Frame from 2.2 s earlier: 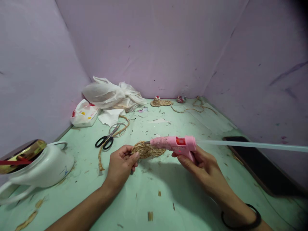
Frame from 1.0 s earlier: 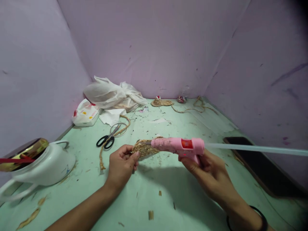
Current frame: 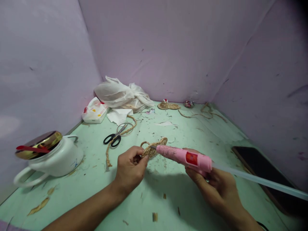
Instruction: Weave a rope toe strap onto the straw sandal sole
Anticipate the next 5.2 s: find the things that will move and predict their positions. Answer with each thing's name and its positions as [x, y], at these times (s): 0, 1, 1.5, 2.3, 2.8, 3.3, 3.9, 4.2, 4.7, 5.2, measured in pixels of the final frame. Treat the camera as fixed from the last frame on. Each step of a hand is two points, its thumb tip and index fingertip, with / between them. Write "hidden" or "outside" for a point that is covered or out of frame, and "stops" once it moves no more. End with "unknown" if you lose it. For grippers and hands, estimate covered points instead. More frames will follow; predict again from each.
pink hot glue gun: [188, 156] [191, 155] [191, 136] stops
woven straw sandal sole: [153, 150] [155, 152] [164, 157] [156, 161] [155, 161] [162, 152] [165, 173] [154, 180] [156, 179] [165, 171]
left hand: [147, 157]/[147, 158] [149, 158]/[147, 157] [152, 160]/[149, 160] [149, 157]/[150, 157] [148, 158]/[152, 157] [141, 152]/[147, 154] [152, 167]/[153, 170] [150, 162]/[152, 161] [150, 164]/[153, 165] [157, 162]/[163, 164]

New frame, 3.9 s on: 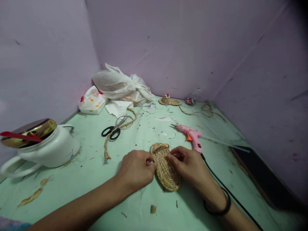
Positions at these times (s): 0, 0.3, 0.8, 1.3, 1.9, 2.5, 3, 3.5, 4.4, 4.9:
woven straw sandal sole: [165, 167] [154, 174] [156, 173] [166, 165] [165, 169] [165, 169] [165, 168] [166, 169] [164, 174] [161, 177]
left hand: [152, 161]/[153, 165] [150, 157]/[152, 155] [150, 158]/[153, 160] [158, 157]/[163, 159] [156, 161]/[161, 163] [155, 167]/[159, 165] [157, 161]/[159, 163] [158, 165]/[159, 166] [158, 158]/[161, 163] [157, 159]/[159, 163]
right hand: [169, 156]/[170, 157] [171, 182]/[178, 192] [164, 157]/[161, 155] [171, 157]/[165, 153] [171, 159]/[164, 156] [171, 159]/[165, 156] [170, 160]/[165, 155] [171, 159]/[165, 156] [170, 159]/[166, 160] [170, 160]/[166, 160]

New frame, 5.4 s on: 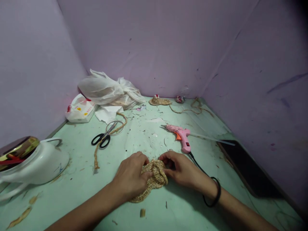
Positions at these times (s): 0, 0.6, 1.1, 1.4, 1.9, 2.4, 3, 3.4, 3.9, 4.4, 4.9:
woven straw sandal sole: [152, 178] [150, 166] [151, 165] [150, 164] [144, 163] [150, 169] [156, 172] [151, 166] [162, 162] [165, 162] [166, 161]
left hand: [148, 171]/[148, 168] [143, 168]/[145, 172] [143, 165]/[144, 166] [142, 165]/[144, 164] [147, 162]/[143, 161] [155, 171]/[154, 163] [156, 170]/[151, 177] [150, 165]/[145, 172] [144, 161]/[148, 159] [146, 157]/[146, 161] [103, 143]/[104, 143]
right hand: [164, 170]/[161, 164] [160, 168]/[158, 162] [160, 166]/[159, 165] [160, 165]/[159, 162] [176, 145]/[167, 141] [163, 157]/[164, 151] [161, 159]/[164, 152] [167, 160]/[168, 150] [163, 160]/[159, 153] [169, 159]/[163, 151] [165, 156]/[163, 153]

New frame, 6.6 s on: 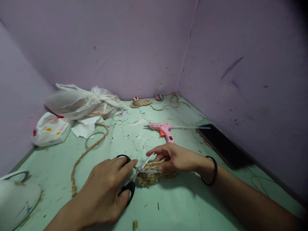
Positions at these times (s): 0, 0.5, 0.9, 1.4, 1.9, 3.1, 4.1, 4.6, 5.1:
woven straw sandal sole: [154, 174] [154, 173] [154, 173] [154, 173] [153, 173] [150, 179] [149, 185] [150, 177] [152, 174]
black-handled scissors: [135, 172] [120, 164] [134, 157] [143, 158] hidden [135, 176] [132, 179] [115, 161] hidden
left hand: [122, 186]/[136, 162] [115, 178]/[122, 156] [133, 168]/[134, 155] [136, 169]/[144, 156] unknown
right hand: [159, 173]/[145, 158] [158, 173]/[152, 165] [157, 173]/[152, 166] [157, 173]/[153, 165] [157, 174]/[151, 166] [162, 176]/[144, 152] [163, 182]/[141, 154] [159, 179]/[143, 152] [155, 176]/[144, 152]

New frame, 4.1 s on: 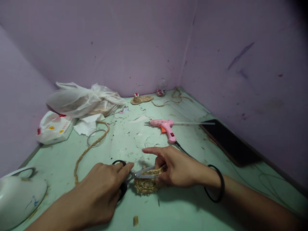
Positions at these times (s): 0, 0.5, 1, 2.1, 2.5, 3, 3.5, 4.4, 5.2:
woven straw sandal sole: [149, 182] [151, 174] [153, 172] [139, 161] [145, 163] [136, 163] [144, 167] stops
black-handled scissors: [132, 176] [115, 159] hidden [71, 157] stops
left hand: [113, 188]/[134, 170] [107, 173]/[121, 152] unknown
right hand: [163, 179]/[141, 151] [159, 176]/[144, 149] [156, 173]/[145, 150] [150, 174]/[140, 169] [154, 158]/[152, 151] [157, 151]/[154, 151] [155, 147]/[153, 147] [149, 150]/[144, 150] [152, 147]/[150, 142]

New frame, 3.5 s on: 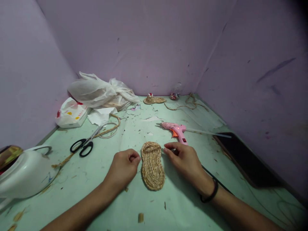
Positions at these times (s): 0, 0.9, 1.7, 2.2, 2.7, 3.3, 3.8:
short braided straw rope: [99, 135] [99, 135] [99, 135] [110, 130] [108, 124] [156, 175] [147, 173]
left hand: [140, 157]/[141, 162] [143, 149]/[144, 152] [130, 142]/[133, 137] [109, 131]/[111, 133] [98, 109]/[99, 110] [147, 176]/[149, 182] [133, 171]/[135, 176]
right hand: [166, 149]/[163, 148] [159, 150]/[154, 149] [164, 148]/[162, 142] [167, 146]/[165, 143] [172, 143]/[170, 141] [183, 137]/[168, 134] [180, 139]/[171, 136]

